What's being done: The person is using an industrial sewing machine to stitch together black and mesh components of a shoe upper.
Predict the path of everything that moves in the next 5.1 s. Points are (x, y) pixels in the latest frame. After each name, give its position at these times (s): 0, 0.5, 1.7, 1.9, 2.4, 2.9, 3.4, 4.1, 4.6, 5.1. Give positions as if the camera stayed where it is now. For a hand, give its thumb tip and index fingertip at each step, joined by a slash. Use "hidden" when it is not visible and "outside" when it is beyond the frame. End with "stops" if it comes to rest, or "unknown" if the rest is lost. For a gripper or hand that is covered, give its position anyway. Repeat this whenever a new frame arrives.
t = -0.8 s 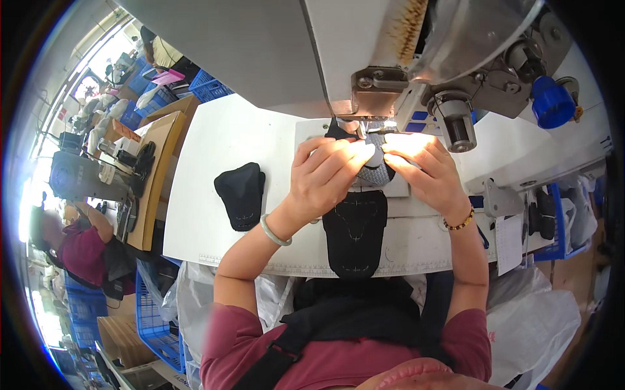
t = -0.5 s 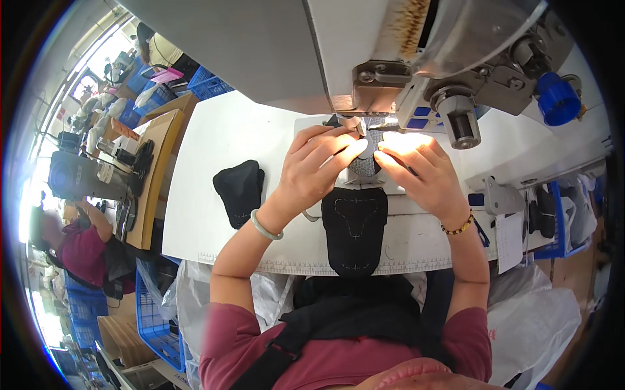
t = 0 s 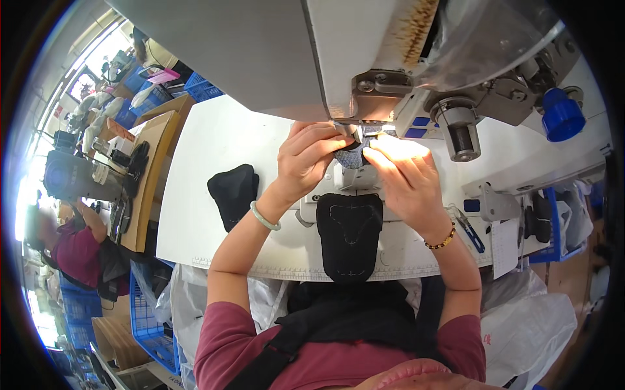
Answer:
black mesh shoe upper piece with overlay: (353, 149) (361, 146) (362, 147) (361, 142) (349, 170) (360, 174) (356, 164) (359, 163) (356, 149) (338, 140)
left hand: (340, 148)/(346, 140) (330, 147)/(343, 142) (343, 160)/(349, 149) (347, 168)/(350, 156) (323, 176)/(352, 151) (340, 183)/(357, 157) (345, 187)/(361, 167) (340, 166)/(354, 149) (336, 154)/(347, 142) (322, 117)/(326, 104)
right hand: (382, 169)/(370, 156) (359, 174)/(361, 158) (377, 161)/(378, 146) (376, 160)/(377, 144) (380, 173)/(388, 167) (378, 185)/(377, 178) (385, 196)/(382, 187) (381, 180)/(377, 169) (374, 169)/(369, 157) (370, 158)/(370, 146)

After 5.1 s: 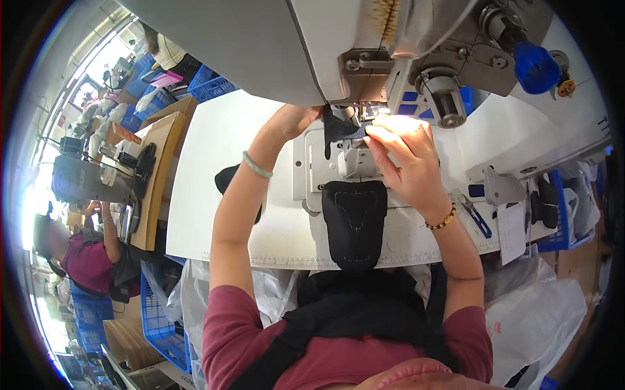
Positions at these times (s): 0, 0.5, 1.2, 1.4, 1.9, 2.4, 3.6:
black mesh shoe upper piece with overlay: (341, 129) (334, 142) (348, 151) (352, 156) (361, 161) (370, 159) (357, 149)
left hand: (325, 108)/(328, 96) (334, 118)/(344, 112) (341, 133)/(346, 123) (339, 140)/(342, 132) (350, 148)/(355, 140) (366, 147)/(367, 141) (343, 122)/(350, 120)
right hand: (373, 144)/(371, 132) (374, 151)/(372, 137) (371, 176)/(365, 165) (385, 175)/(373, 160) (390, 174)/(382, 158) (396, 160)/(398, 145) (407, 152)/(405, 144)

